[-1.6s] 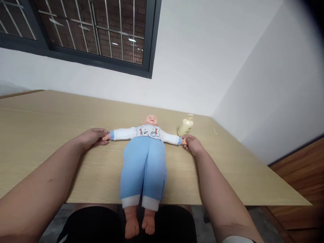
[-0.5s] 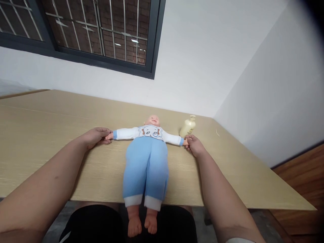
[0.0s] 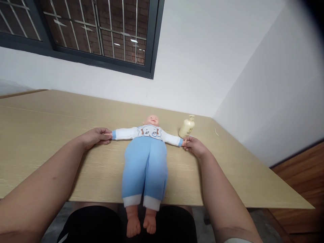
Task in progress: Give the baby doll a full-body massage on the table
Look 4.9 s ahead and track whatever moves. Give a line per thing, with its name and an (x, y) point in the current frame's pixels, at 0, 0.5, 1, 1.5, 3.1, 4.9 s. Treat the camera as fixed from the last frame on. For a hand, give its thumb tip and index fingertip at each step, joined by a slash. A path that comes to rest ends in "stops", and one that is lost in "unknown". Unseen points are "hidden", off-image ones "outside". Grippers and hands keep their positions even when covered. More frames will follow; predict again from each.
right hand: (183, 144)/(184, 143) (184, 138)/(184, 140) (186, 144)/(184, 138) (182, 136)/(181, 133) unknown

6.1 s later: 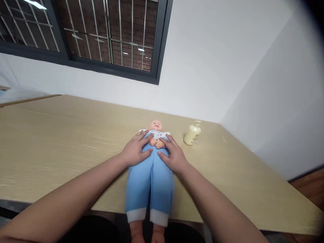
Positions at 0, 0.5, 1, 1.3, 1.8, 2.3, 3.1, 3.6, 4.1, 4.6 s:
left hand: (151, 149)/(152, 134) (142, 136)/(139, 125) unknown
right hand: (159, 153)/(161, 139) (173, 140)/(176, 132) (178, 138)/(180, 134) (162, 150)/(163, 137) (183, 138)/(182, 136) (172, 142)/(177, 132) (180, 139)/(183, 133) (174, 141)/(177, 132) (160, 150)/(162, 138) (185, 138)/(184, 137)

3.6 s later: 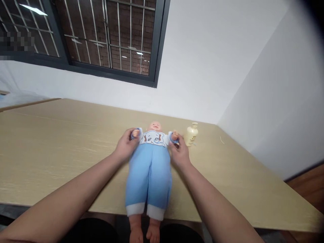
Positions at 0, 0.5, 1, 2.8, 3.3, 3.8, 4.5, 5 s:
baby doll in blue and white outfit: (150, 159) (151, 160) (151, 159) (157, 154) (159, 156) stops
left hand: (139, 137)/(137, 131) (149, 152)/(151, 136) (127, 132)/(124, 131) unknown
right hand: (171, 142)/(175, 133) (158, 152)/(160, 139) (182, 139)/(181, 138) (161, 153)/(161, 138) (188, 138)/(189, 136) (174, 143)/(181, 131) (183, 138)/(185, 133) unknown

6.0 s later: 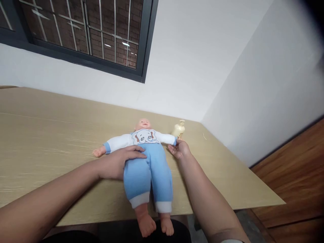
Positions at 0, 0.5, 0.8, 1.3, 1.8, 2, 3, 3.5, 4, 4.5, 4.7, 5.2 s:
left hand: (132, 176)/(147, 159) (141, 158)/(146, 147) (141, 158)/(147, 151) (137, 166)/(146, 148) (140, 155)/(143, 144) (140, 157)/(144, 148) unknown
right hand: (175, 138)/(174, 138) (149, 150)/(154, 131) (148, 151)/(150, 133) (174, 140)/(173, 138) (154, 143)/(157, 129) (151, 147)/(149, 135) (154, 145)/(157, 132) (162, 138)/(172, 128) (168, 136)/(173, 130) (149, 151)/(151, 134) (156, 142)/(162, 128) (172, 138)/(171, 136)

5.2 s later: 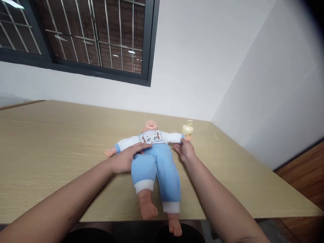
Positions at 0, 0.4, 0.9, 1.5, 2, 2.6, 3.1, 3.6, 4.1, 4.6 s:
baby doll in blue and white outfit: (154, 156) (154, 156) (149, 157) (141, 156) (140, 155) (141, 156) stops
left hand: (143, 166)/(152, 147) (137, 172)/(152, 158) (136, 154)/(143, 144) (138, 143)/(128, 137) (139, 147)/(136, 134) (140, 146)/(136, 134) (139, 147)/(130, 132) (140, 146)/(144, 138) (138, 146)/(130, 132) (140, 146)/(145, 138)
right hand: (180, 139)/(180, 137) (171, 142)/(169, 143) (160, 150)/(159, 151) (154, 193)/(135, 169) (147, 172)/(141, 161) (147, 176)/(145, 166) (137, 195)/(133, 193) (144, 164)/(143, 157) (125, 228)/(127, 217) (144, 169)/(141, 165)

